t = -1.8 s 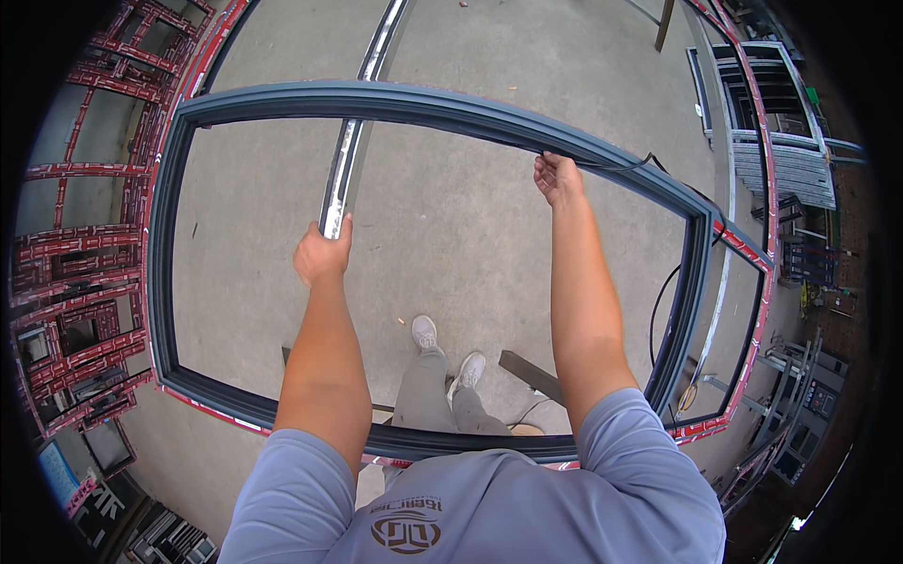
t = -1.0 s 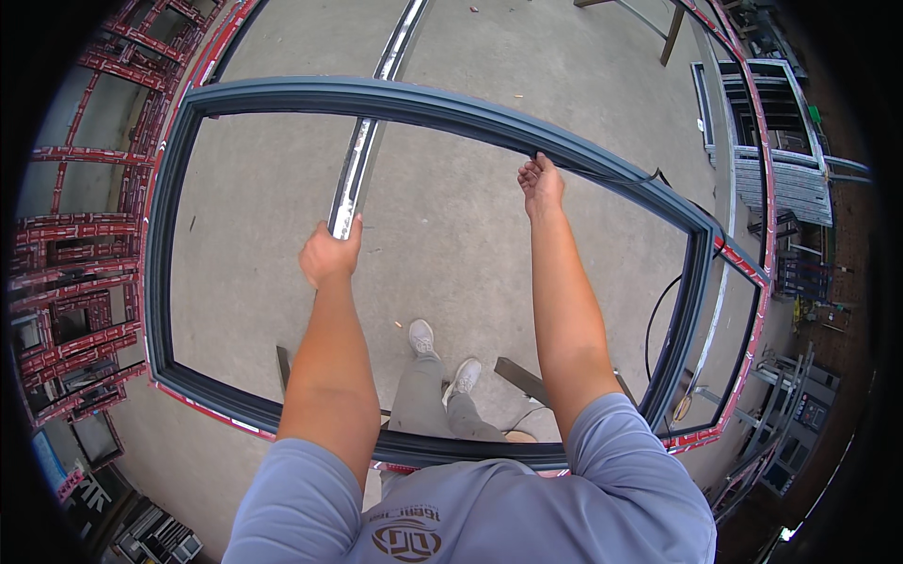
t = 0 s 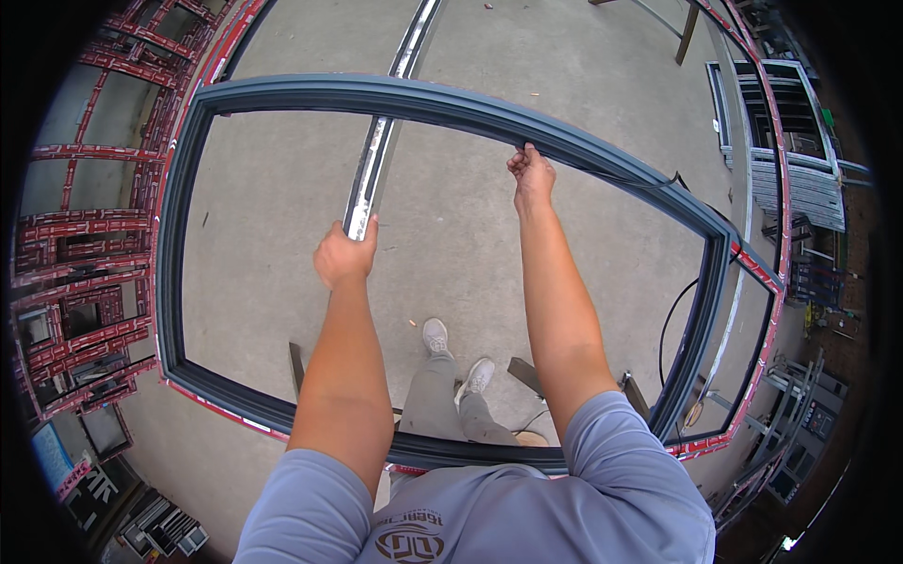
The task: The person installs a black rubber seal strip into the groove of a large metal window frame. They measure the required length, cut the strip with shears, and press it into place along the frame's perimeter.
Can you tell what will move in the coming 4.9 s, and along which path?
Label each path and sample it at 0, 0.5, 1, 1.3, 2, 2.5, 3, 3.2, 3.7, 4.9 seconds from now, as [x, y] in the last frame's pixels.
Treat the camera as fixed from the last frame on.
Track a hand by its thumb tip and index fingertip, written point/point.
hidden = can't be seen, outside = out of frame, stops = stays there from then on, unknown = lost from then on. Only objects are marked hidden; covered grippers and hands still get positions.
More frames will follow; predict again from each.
black rubber seal strip: [600, 172] [590, 170] [577, 166] [571, 163] [556, 157] [548, 156] [576, 166] [592, 170] [595, 173] [615, 185]
right hand: [529, 144]/[518, 149] [515, 139]/[502, 144] [499, 134]/[485, 138] [490, 132]/[476, 137] [466, 124]/[454, 131] [449, 121]/[439, 128] [510, 143]/[493, 148] [576, 162]/[557, 166] [570, 160]/[559, 165] [586, 168]/[581, 174]

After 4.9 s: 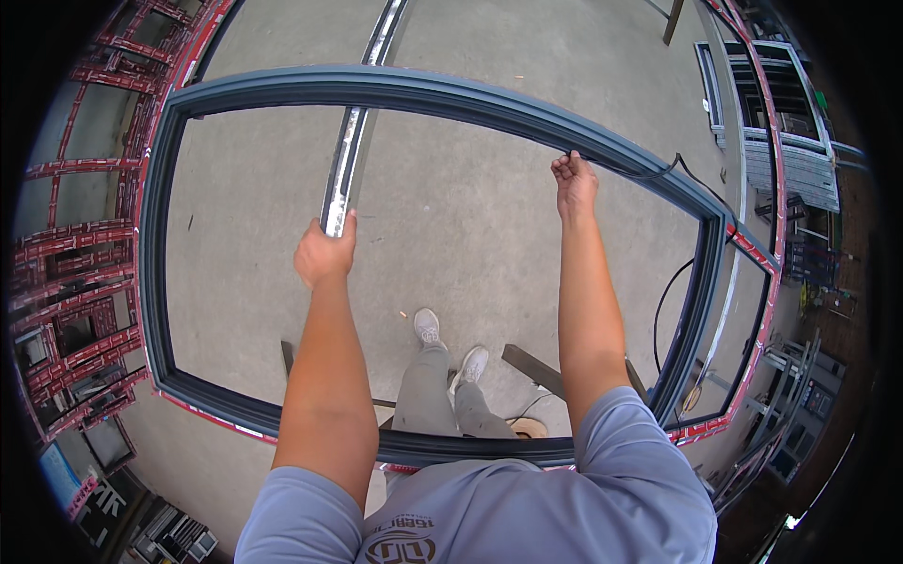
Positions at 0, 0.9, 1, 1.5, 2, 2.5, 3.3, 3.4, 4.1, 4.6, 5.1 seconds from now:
black rubber seal strip: [604, 166] [623, 175] [623, 175] [627, 177] [631, 181] [638, 184] [627, 174] [625, 173] [660, 187] stops
shears with tan handles: [691, 396] [691, 396] [691, 396] [691, 396] [691, 396] [691, 396] [691, 396] [691, 396] [691, 396] [691, 396] [692, 377]
left hand: [353, 215]/[327, 236] [354, 214]/[326, 234] [354, 215]/[326, 234] [353, 215]/[326, 235] [352, 215]/[326, 234] [351, 214]/[325, 235] [351, 216]/[325, 235] [352, 216]/[326, 235] [349, 208]/[323, 226] [361, 266]/[319, 242] [471, 412]/[461, 389]
right hand: [573, 150]/[568, 156] [604, 162]/[592, 167] [608, 164]/[596, 169] [616, 169]/[606, 173] [627, 175]/[616, 177] [637, 180]/[626, 181] [598, 161]/[582, 163] [594, 159]/[576, 160] [551, 316]/[540, 313] [648, 461]/[657, 452] [685, 385]/[692, 382]

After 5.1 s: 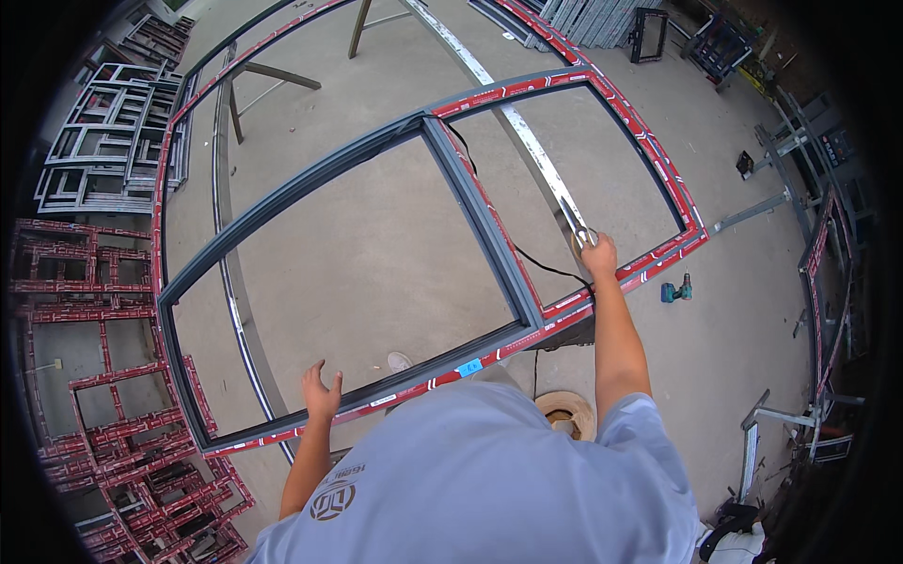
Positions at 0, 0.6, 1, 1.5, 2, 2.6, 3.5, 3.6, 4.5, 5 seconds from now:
black rubber seal strip: [388, 147] [388, 147] [400, 145] [426, 129] [427, 131] [419, 128] [416, 130] [416, 130] [392, 154] [377, 170]
shears with tan handles: [580, 231] [588, 235] [555, 233] [491, 227] [447, 195] [435, 177] [433, 144] [433, 145] [501, 195] [554, 267]
black rubber seal strip offcut: hidden hidden hidden hidden hidden hidden hidden hidden [466, 149] [514, 286]
left hand: [337, 375]/[321, 362] [358, 295]/[350, 285] [401, 132]/[395, 133] [440, 131]/[433, 129] [438, 131]/[437, 123] [433, 122]/[437, 116] [437, 120]/[446, 119] [437, 120]/[446, 119] [446, 137]/[455, 138] [479, 274]/[490, 272]
right hand: [586, 244]/[598, 236] [588, 250]/[599, 247] [545, 245]/[558, 254] [481, 239]/[492, 250] [434, 196]/[454, 216] [422, 174]/[440, 201] [419, 142]/[442, 163] [419, 143]/[443, 164] [496, 200]/[508, 223] [520, 287]/[541, 280]

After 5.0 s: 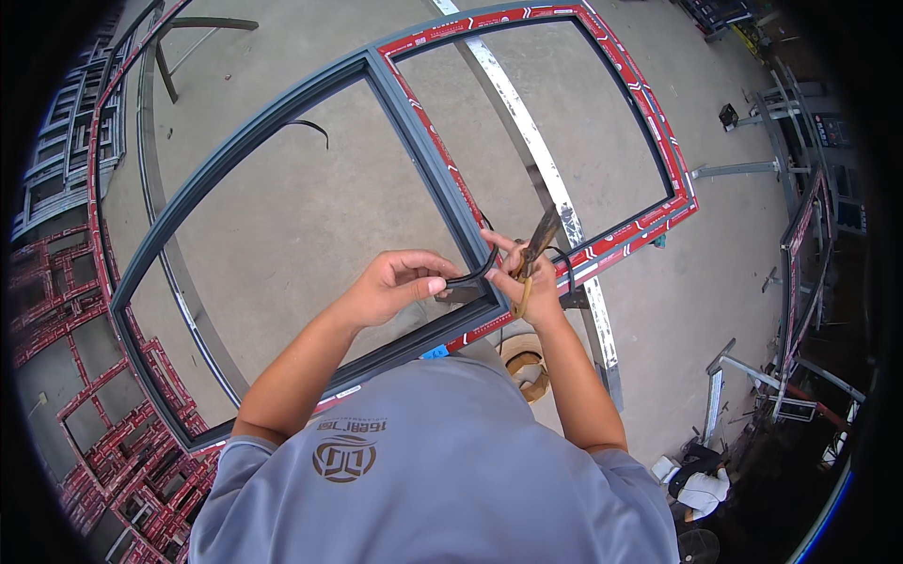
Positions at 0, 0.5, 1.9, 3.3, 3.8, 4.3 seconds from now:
black rubber seal strip: [308, 124] [308, 124] [308, 124] [298, 123] [332, 90] [335, 89]
shears with tan handles: [532, 258] [568, 296] [670, 268] [542, 116] stops
black rubber seal strip offcut: [483, 269] [527, 290] [555, 258] stops
left hand: [442, 283]/[455, 275] [441, 328]/[457, 311] [392, 319]/[397, 313] [331, 126]/[328, 130] [353, 83]/[351, 87] [359, 85]/[357, 88]
right hand: [490, 275]/[515, 269] [544, 311]/[563, 311] [656, 265]/[658, 282] [525, 120]/[551, 129] stops

